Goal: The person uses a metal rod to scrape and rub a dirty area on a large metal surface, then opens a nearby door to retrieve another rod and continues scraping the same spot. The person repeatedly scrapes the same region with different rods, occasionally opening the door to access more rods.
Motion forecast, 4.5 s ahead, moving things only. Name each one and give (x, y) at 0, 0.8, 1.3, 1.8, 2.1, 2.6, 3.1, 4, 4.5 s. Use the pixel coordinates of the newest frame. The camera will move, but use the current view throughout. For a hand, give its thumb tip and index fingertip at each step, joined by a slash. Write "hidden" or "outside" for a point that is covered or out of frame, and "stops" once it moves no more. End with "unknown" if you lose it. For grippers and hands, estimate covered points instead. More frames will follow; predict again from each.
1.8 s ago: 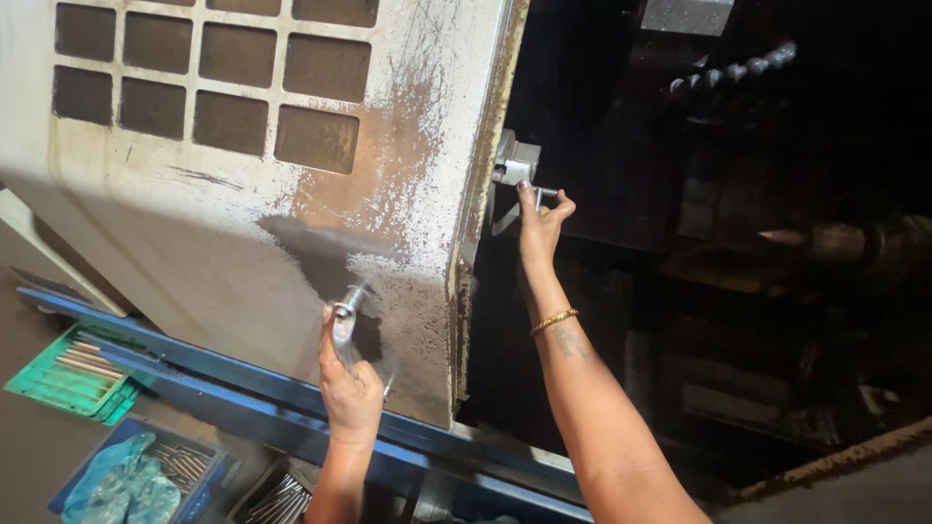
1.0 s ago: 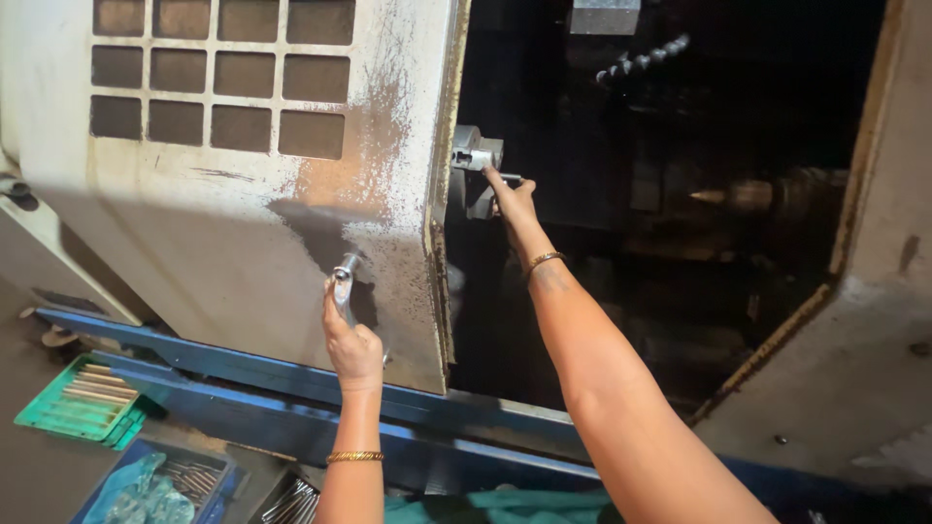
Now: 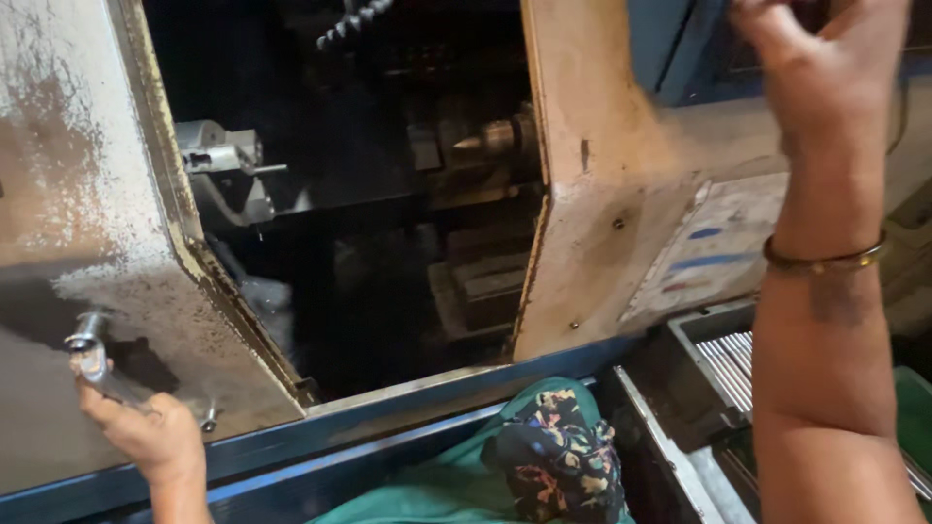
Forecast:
cream sliding machine door with window grid: (66, 262) (69, 267) (179, 253) (233, 250) (321, 265) stops
shiny steel rod: hidden hidden (446, 389) (457, 407) (453, 413) (433, 418) (439, 426) (528, 411) (625, 409)
left hand: (147, 401)/(84, 370) (266, 375)/(220, 345) (386, 354)/(349, 325) (412, 367)/(381, 314) (416, 413)/(395, 375) (428, 423)/(416, 418) (425, 419)/(414, 417) (515, 409)/(513, 396) (600, 419)/(608, 412)
right hand: outside/(747, 9) (562, 269)/(553, 234) (452, 407)/(448, 385) (445, 411)/(436, 401) (441, 415)/(433, 408) (433, 427)/(426, 418) (438, 427)/(426, 421) (526, 420)/(517, 404) (622, 425)/(629, 408)

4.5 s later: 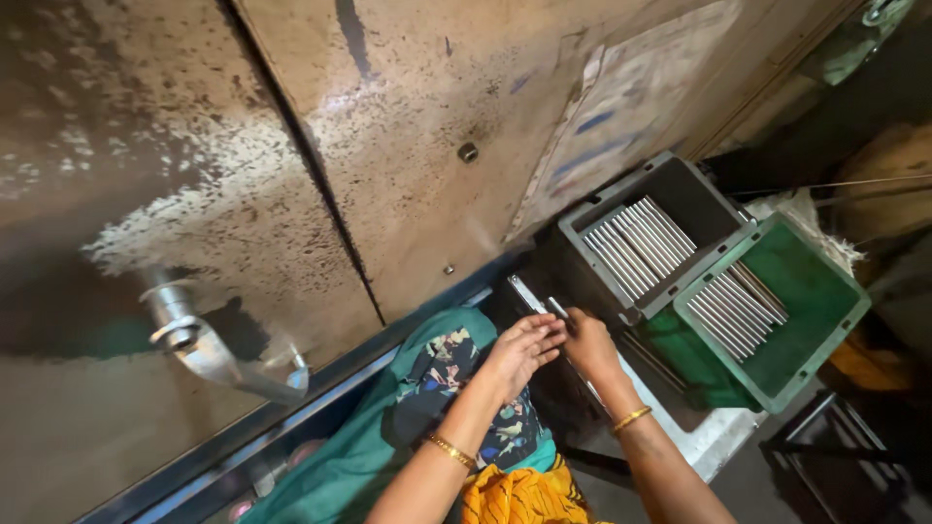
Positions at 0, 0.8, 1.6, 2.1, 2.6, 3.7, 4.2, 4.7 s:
shiny steel rod: (562, 313) (552, 317) (515, 350) (513, 353) (520, 357) (550, 300) (622, 283) (652, 235)
left hand: (542, 333)/(549, 324) (519, 325)/(530, 321) (504, 317)/(511, 338) (507, 318)/(512, 339) (513, 320)/(516, 341) (511, 327)/(523, 319) (553, 342)/(558, 329) (587, 333)/(616, 299)
right hand: (562, 329)/(565, 310) (549, 333)/(553, 327) (524, 352)/(524, 356) (524, 350)/(528, 361) (526, 364)/(532, 373) (551, 312)/(565, 310) (612, 264)/(607, 259) (658, 232)/(648, 223)

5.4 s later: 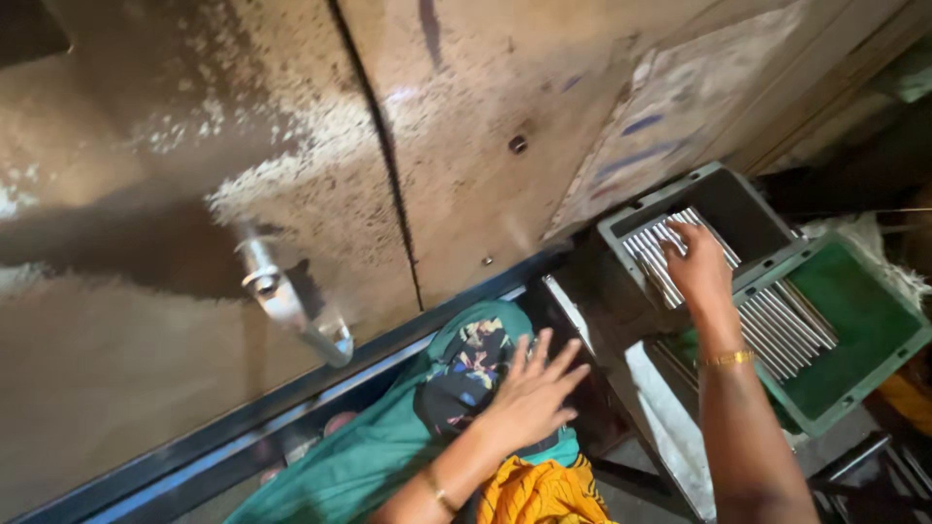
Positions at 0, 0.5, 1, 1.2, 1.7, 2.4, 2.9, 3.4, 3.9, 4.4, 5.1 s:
dark floral cloth: (469, 381) (476, 375) (490, 383) (490, 383) (454, 359) (519, 417) (508, 415) (451, 421) stops
dull gray steel rod: (683, 377) (683, 377) (683, 377) (683, 377) (683, 377) (691, 390) (669, 379) (537, 359) (408, 371) (380, 430) (334, 182)
left hand: (570, 416)/(584, 366) (445, 391)/(465, 364) (523, 414)/(482, 337) (509, 390)/(469, 337) (465, 356)/(451, 327) (512, 427)/(515, 377) (521, 425)/(528, 386) (505, 416)/(503, 360) (424, 462)/(422, 406) (423, 516)/(415, 461) (293, 294)/(272, 227)
right hand: (664, 248)/(669, 229) (538, 322)/(520, 289) (492, 337)/(464, 329) (486, 337)/(467, 343) (458, 384)/(451, 368) (652, 370)/(660, 360) (647, 365)/(647, 351) (558, 320)/(552, 292) (446, 314)/(440, 263) (377, 362)/(358, 327) (241, 62)/outside

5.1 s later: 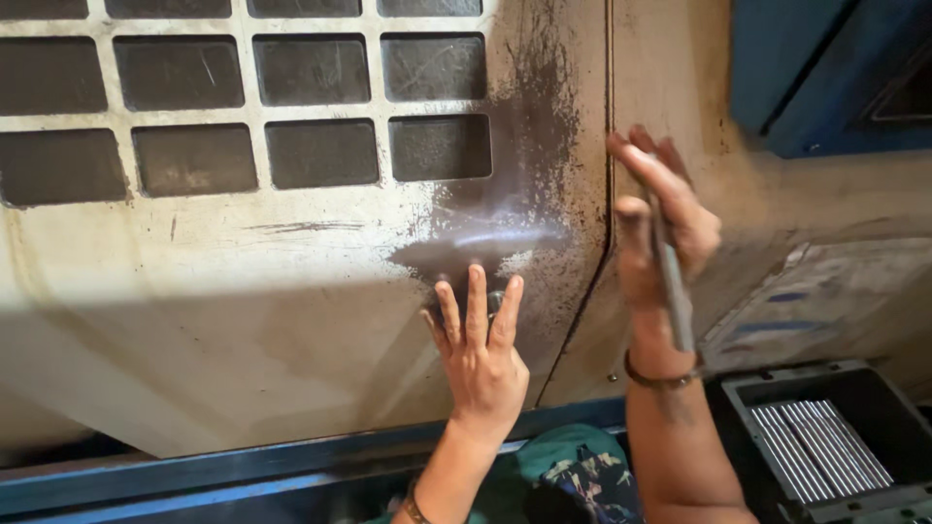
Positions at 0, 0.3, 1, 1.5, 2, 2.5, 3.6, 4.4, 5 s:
dull gray steel rod: (667, 269) (603, 249) (600, 253) (601, 252) (603, 256) (611, 258) stops
left hand: (498, 332)/(519, 282) (498, 330)/(520, 285) (498, 334)/(527, 293) (501, 334)/(532, 294) (500, 338)/(533, 295) (502, 339)/(537, 297) (501, 338)/(541, 301) stops
right hand: (603, 199)/(623, 146) (565, 183)/(581, 149) (564, 186)/(578, 151) (567, 186)/(578, 153) (568, 190)/(580, 156) stops

